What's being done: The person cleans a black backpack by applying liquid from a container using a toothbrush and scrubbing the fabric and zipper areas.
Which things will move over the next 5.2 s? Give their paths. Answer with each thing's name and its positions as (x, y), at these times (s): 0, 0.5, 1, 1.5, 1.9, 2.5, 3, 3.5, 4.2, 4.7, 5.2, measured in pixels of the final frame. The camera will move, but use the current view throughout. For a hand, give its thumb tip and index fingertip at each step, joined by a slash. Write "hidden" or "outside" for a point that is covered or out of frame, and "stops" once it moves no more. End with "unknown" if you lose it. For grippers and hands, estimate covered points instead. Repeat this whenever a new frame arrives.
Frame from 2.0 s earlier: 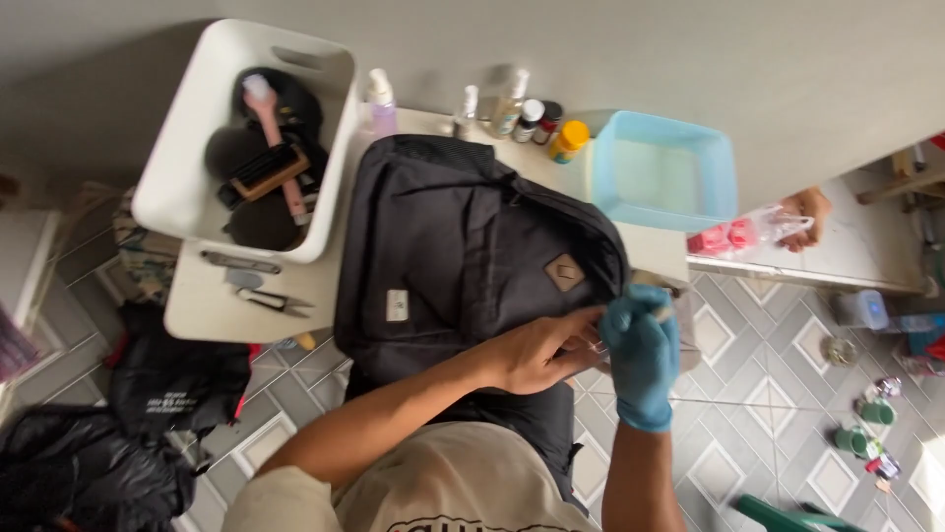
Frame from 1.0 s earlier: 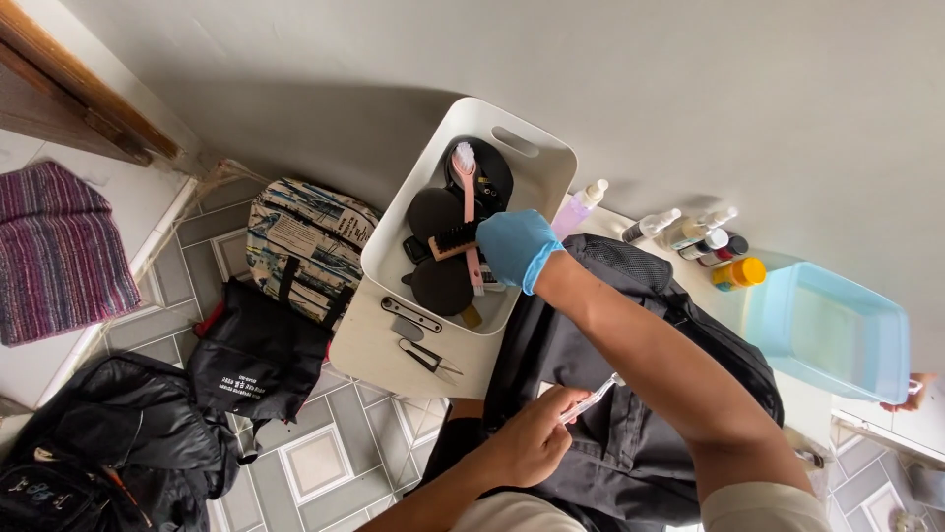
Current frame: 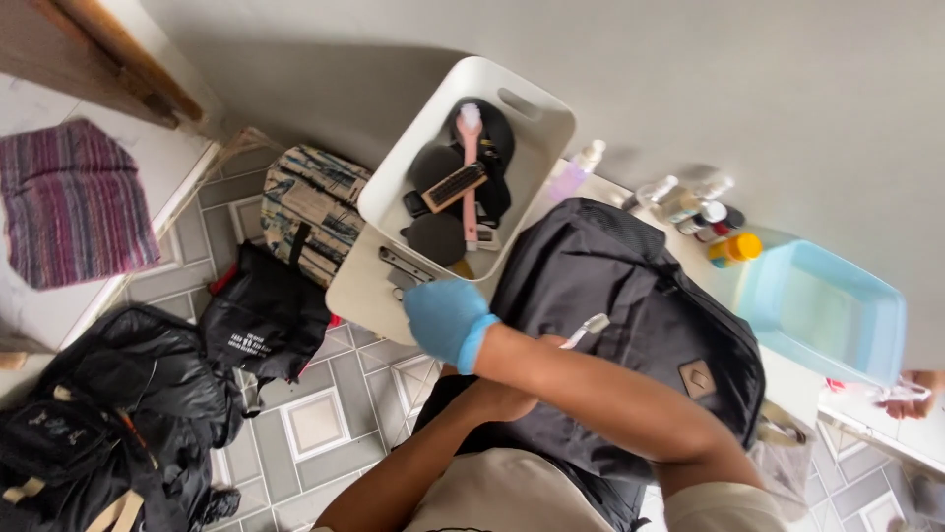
clear toothbrush: (570, 341) (576, 350) (683, 387) (756, 436) (756, 455) (745, 464) (747, 473) (753, 482) (748, 464) (746, 474) (744, 477)
black-handled thread snips: (409, 307) (400, 307) (870, 409) (937, 512) outside outside outside outside outside (870, 529) outside
left hand: (564, 362)/(586, 354) (561, 368)/(580, 367) (650, 400)/(683, 381) (748, 449)/(756, 438) (755, 475)/(765, 450) (744, 479)/(763, 455) (745, 491)/(764, 464) (752, 501)/(770, 466) (743, 481)/(769, 447) (749, 481)/(754, 489) (753, 483)/(761, 491)
right hand: (419, 315)/(427, 321) (420, 308)/(418, 307) (841, 401)/(852, 386) (924, 504)/(944, 498) (902, 528)/outside (868, 525)/outside (868, 527)/outside outside outside/(901, 525) (851, 528)/(843, 506) outside

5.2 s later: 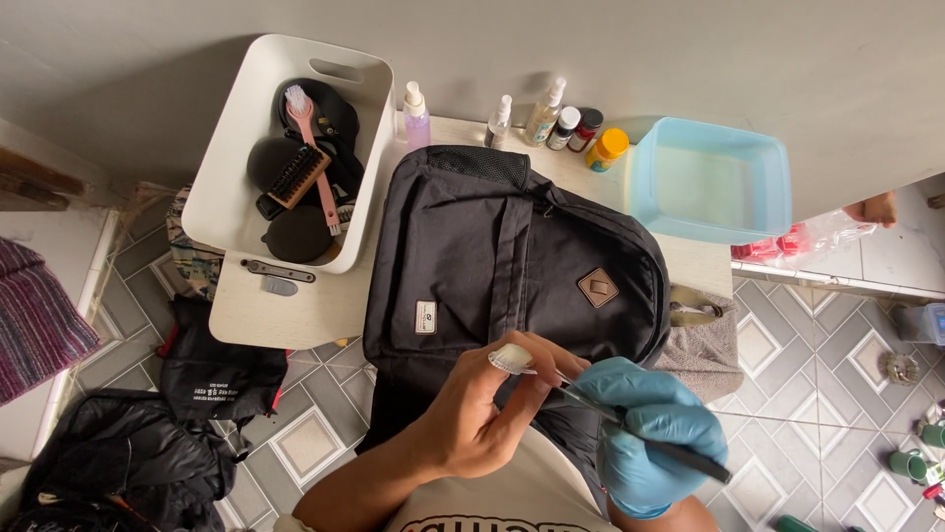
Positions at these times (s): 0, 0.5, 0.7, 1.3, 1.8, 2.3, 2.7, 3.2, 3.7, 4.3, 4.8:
clear toothbrush: (534, 374) (522, 391) (522, 390) (524, 386) (534, 384) (539, 397) (500, 345) (527, 367) (527, 387) (531, 385) (534, 382)
black-handled thread snips: (638, 429) (589, 440) (589, 441) (581, 430) (597, 414) (627, 402) (656, 410) (662, 415) (620, 443) (617, 448) (608, 420)
left hand: (541, 377)/(554, 382) (548, 409)/(568, 400) (543, 412)/(564, 400) (537, 399)/(526, 424) (540, 402)/(538, 414) (528, 391)/(528, 415) (512, 371)/(505, 374) (527, 376)/(546, 372) (528, 387)/(545, 391) (530, 390)/(540, 385) (534, 389)/(542, 377)
right hand: (614, 436)/(639, 430) (591, 475)/(569, 454) (597, 472)/(566, 451) (573, 450)/(555, 436) (585, 422)/(562, 408) (618, 408)/(595, 399) (648, 414)/(641, 407) (634, 424)/(660, 413) (619, 451)/(604, 437) (628, 459)/(612, 453) (602, 432)/(597, 420)

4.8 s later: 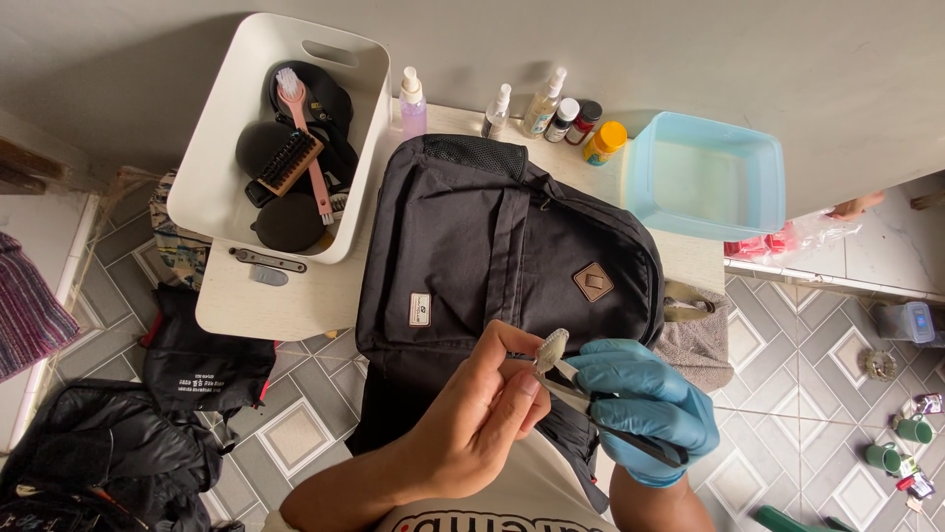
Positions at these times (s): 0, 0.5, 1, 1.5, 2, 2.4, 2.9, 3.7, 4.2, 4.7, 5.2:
clear toothbrush: (534, 375) (532, 371) (537, 373) (538, 376) (532, 357) (523, 336) (530, 356) (530, 356) (534, 359) (520, 334) (513, 329)
black-handled thread snips: (608, 414) (623, 416) (609, 409) (610, 417) (606, 413) (606, 411) (615, 397) (610, 391) (606, 391) (629, 398) (607, 326)
left hand: (535, 382)/(542, 370) (532, 374)/(544, 365) (536, 378)/(545, 367) (539, 381)/(548, 370) (535, 360)/(548, 358) (524, 341)/(534, 337) (528, 359)/(547, 357) (530, 362)/(546, 353) (534, 364)/(549, 361) (536, 354)/(560, 323) (568, 342)/(557, 342)
right hand: (602, 426)/(597, 414) (614, 421)/(621, 418) (605, 415)/(604, 406) (610, 428)/(605, 416) (598, 424)/(593, 416) (607, 425)/(599, 412) (594, 404)/(591, 400) (588, 391)/(588, 388) (592, 402)/(593, 399) (606, 400)/(626, 404) (600, 331)/(604, 316)

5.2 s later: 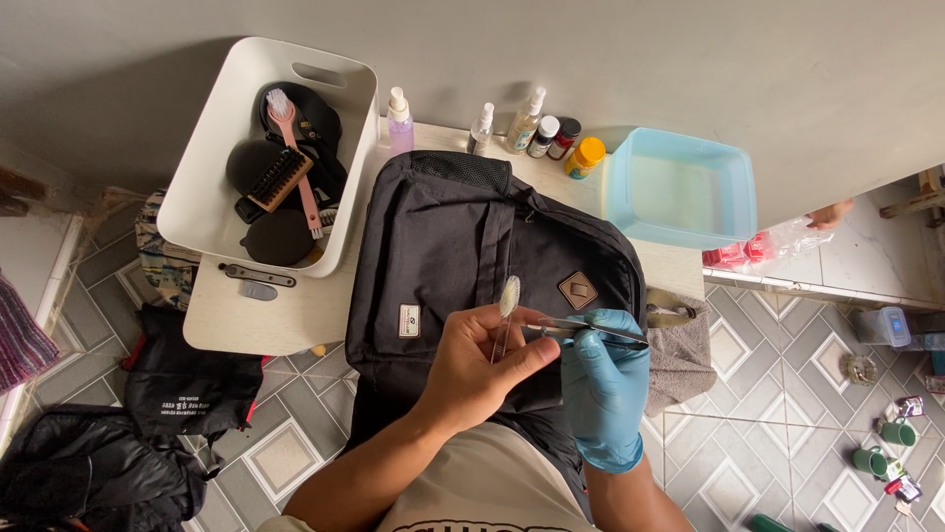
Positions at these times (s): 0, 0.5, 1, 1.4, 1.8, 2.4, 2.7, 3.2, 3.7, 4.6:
clear toothbrush: (501, 334) (471, 317) (479, 329) (476, 331) (497, 337) (503, 344) (485, 363) (493, 380) (490, 379) (510, 361)
black-handled thread snips: (591, 330) (605, 331) (591, 338) (637, 333) (618, 341) (602, 366) (782, 361) (801, 397) (693, 372) (626, 399)
left hand: (554, 345)/(543, 346) (520, 314)/(523, 314) (530, 327)/(531, 325) (519, 323)/(532, 324) (542, 344)/(543, 358) (544, 355)/(541, 370) (499, 335)/(520, 335) (498, 341)/(534, 360) (506, 348)/(552, 354) (522, 356)/(559, 331)
right hand: (585, 334)/(588, 320) (592, 328)/(603, 320) (568, 333)/(577, 327) (618, 329)/(622, 320) (602, 344)/(570, 338) (559, 357)/(555, 363) (758, 350)/(752, 365) (799, 379)/(764, 362) (664, 356)/(662, 345) (582, 379)/(591, 377)

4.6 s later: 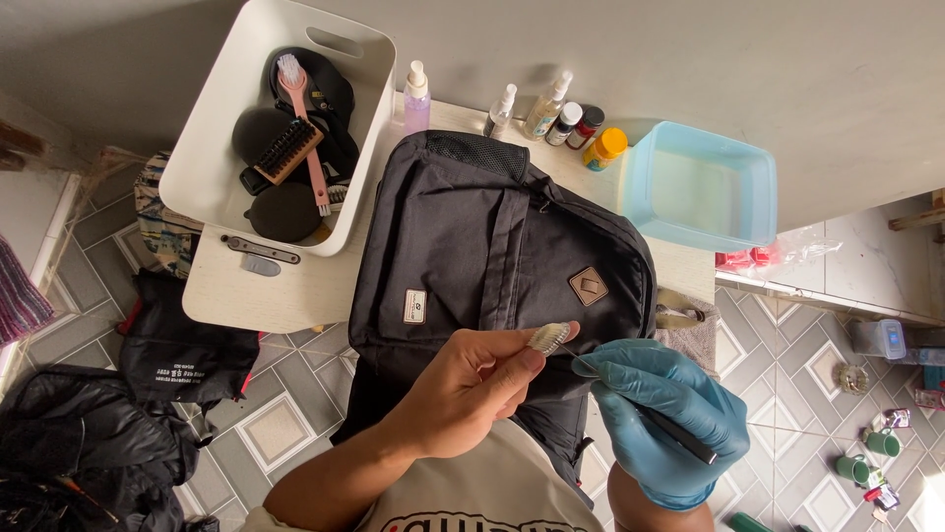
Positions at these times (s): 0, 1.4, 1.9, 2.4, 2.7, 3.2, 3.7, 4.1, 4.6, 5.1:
black-handled thread snips: (644, 408) (607, 385) (658, 401) (631, 392) (616, 394) (634, 397) (615, 388) (596, 397) (624, 386) (601, 385)
left hand: (539, 356)/(575, 331) (543, 354)/(569, 316) (547, 355)/(570, 321) (543, 351)/(572, 319) (546, 356)/(573, 320) (542, 350)/(571, 316) (537, 345)/(562, 310) (537, 344)/(555, 304) (536, 347)/(564, 309) (542, 350)/(563, 308)
right hand: (599, 384)/(609, 382) (573, 362)/(577, 358) (621, 372)/(626, 369) (593, 367)/(600, 362) (574, 366)/(584, 362) (596, 374)/(603, 369) (574, 362)/(583, 361) (557, 378)/(568, 378) (589, 362)/(596, 361) (561, 360)/(569, 358)

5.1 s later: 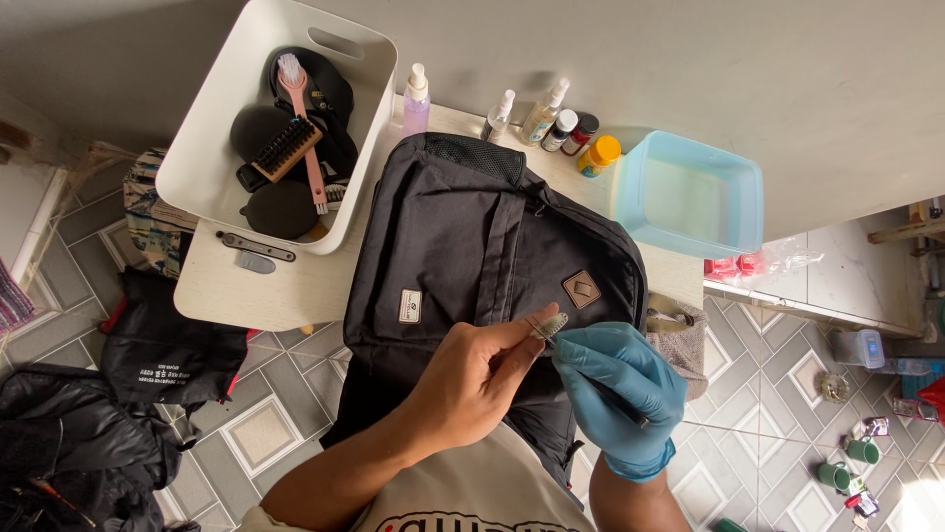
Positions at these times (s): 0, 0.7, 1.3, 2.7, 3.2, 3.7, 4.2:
black-handled thread snips: (598, 381) (602, 381) (626, 384) (607, 382) (599, 378) (637, 379) (614, 386)
left hand: (540, 347)/(561, 306) (531, 338)/(552, 305) (531, 336)/(552, 301) (533, 337)/(510, 375) (534, 339)/(525, 379) (527, 343)/(553, 290) (538, 351)/(552, 295)
right hand: (558, 357)/(567, 355) (569, 360)/(575, 357) (594, 366)/(604, 364) (573, 359)/(581, 359) (566, 356)/(575, 357) (612, 364)/(629, 366) (586, 376)/(602, 372)

